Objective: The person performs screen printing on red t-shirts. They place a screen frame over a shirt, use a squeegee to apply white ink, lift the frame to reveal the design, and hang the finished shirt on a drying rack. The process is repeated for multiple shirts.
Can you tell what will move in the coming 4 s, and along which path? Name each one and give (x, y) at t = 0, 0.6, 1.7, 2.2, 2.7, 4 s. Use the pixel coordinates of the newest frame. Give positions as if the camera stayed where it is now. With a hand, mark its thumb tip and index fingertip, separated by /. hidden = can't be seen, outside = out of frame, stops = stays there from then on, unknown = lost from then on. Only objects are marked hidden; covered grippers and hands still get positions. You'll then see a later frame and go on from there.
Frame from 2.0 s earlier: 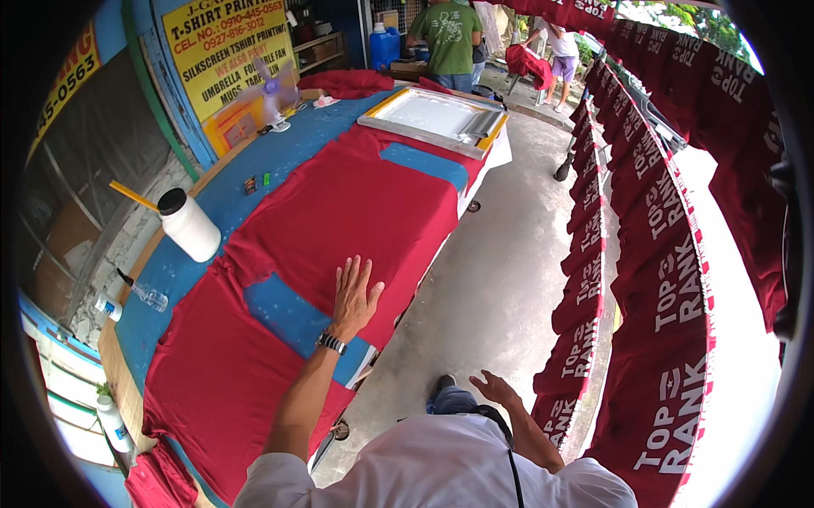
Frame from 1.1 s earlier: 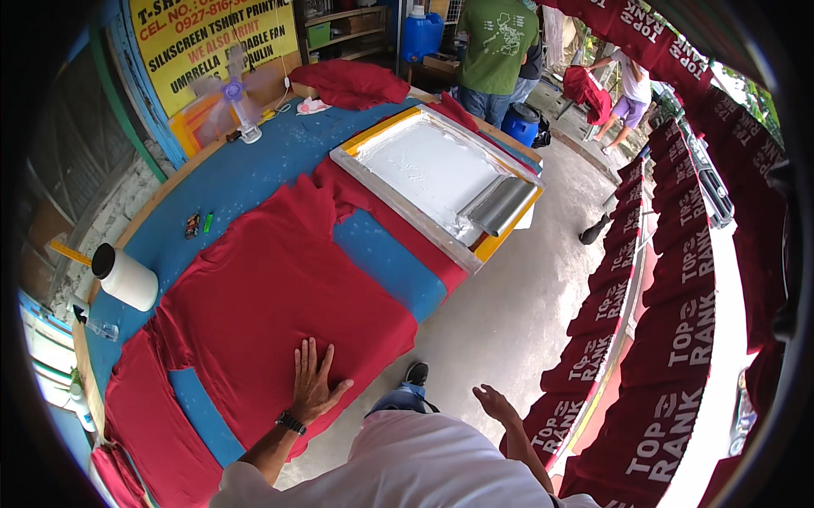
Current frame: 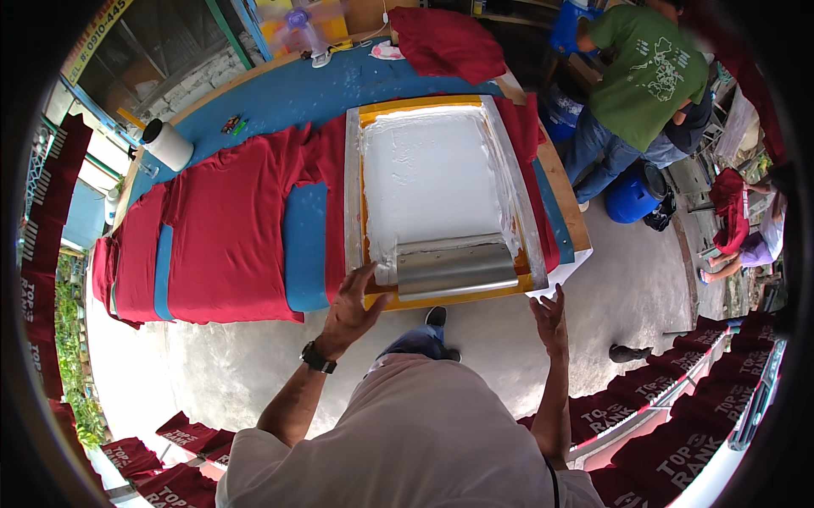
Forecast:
metal squeegee: (454, 268) (455, 264) (468, 272) (432, 147) (420, 121) (442, 186)
left hand: (388, 298)/(372, 264) (442, 286)/(457, 260) (456, 287)/(473, 260) (420, 158)/(437, 141) (398, 127)/(416, 112) (421, 201)/(437, 175)
right hand: (531, 301)/(555, 284) (519, 286)/(537, 241) (517, 292)/(534, 246) (517, 297)/(535, 256) (517, 300)/(535, 260) (516, 292)/(532, 252)

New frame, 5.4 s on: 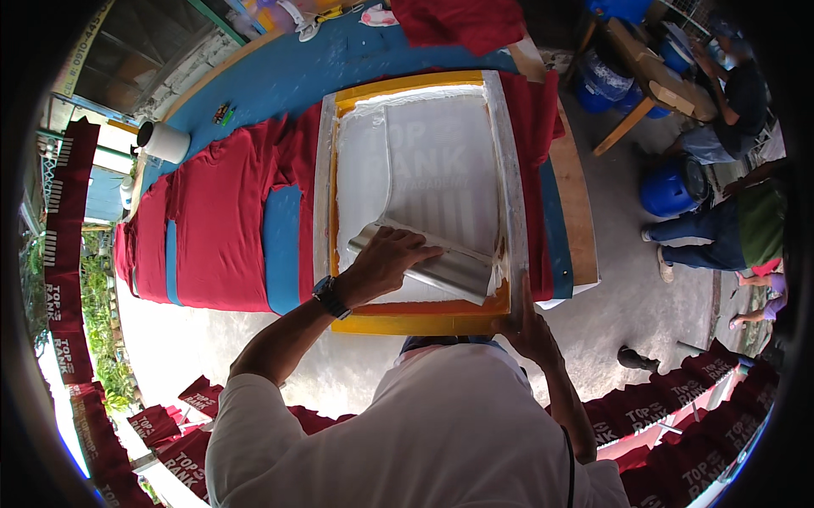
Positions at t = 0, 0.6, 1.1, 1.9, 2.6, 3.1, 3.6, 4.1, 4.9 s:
metal squeegee: (422, 260) (409, 276) (423, 301) (405, 122) (408, 140) (418, 277) (418, 299) (418, 300) (407, 289)
left hand: (398, 264)/(439, 249) (379, 280)/(413, 252) (408, 308)/(430, 283) (389, 133)/(414, 113) (393, 154)/(420, 134) (400, 288)/(427, 262) (406, 308)/(430, 280) (413, 320)/(430, 282) (318, 283)/(321, 292)
right hand: (495, 324)/(528, 273) (497, 318)/(528, 268) (496, 323)/(526, 273) (494, 331)/(528, 282) (497, 330)/(528, 282) (498, 321)/(529, 271) (499, 315)/(530, 266) (501, 319)/(527, 264) (527, 289)/(537, 269)

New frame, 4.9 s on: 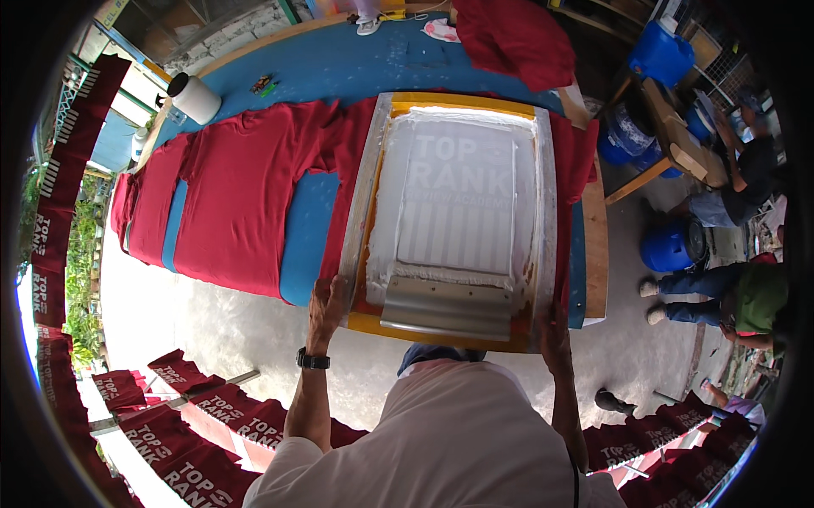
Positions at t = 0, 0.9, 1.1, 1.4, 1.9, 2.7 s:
yellow and silver screen printing frame: (454, 216) (444, 192) (418, 190) (292, 237) (220, 261) (229, 210)
left hand: (338, 277)/(336, 287) (334, 256)/(335, 254) (301, 255)/(316, 261) (215, 300)/(236, 304) (174, 314)/(189, 326) (184, 249)/(194, 259)
right hand: (542, 316)/(551, 299) (604, 299)/(597, 292) (595, 310)/(592, 296) (455, 325)/(468, 311) (306, 303)/(318, 300) (281, 279)/(300, 277)

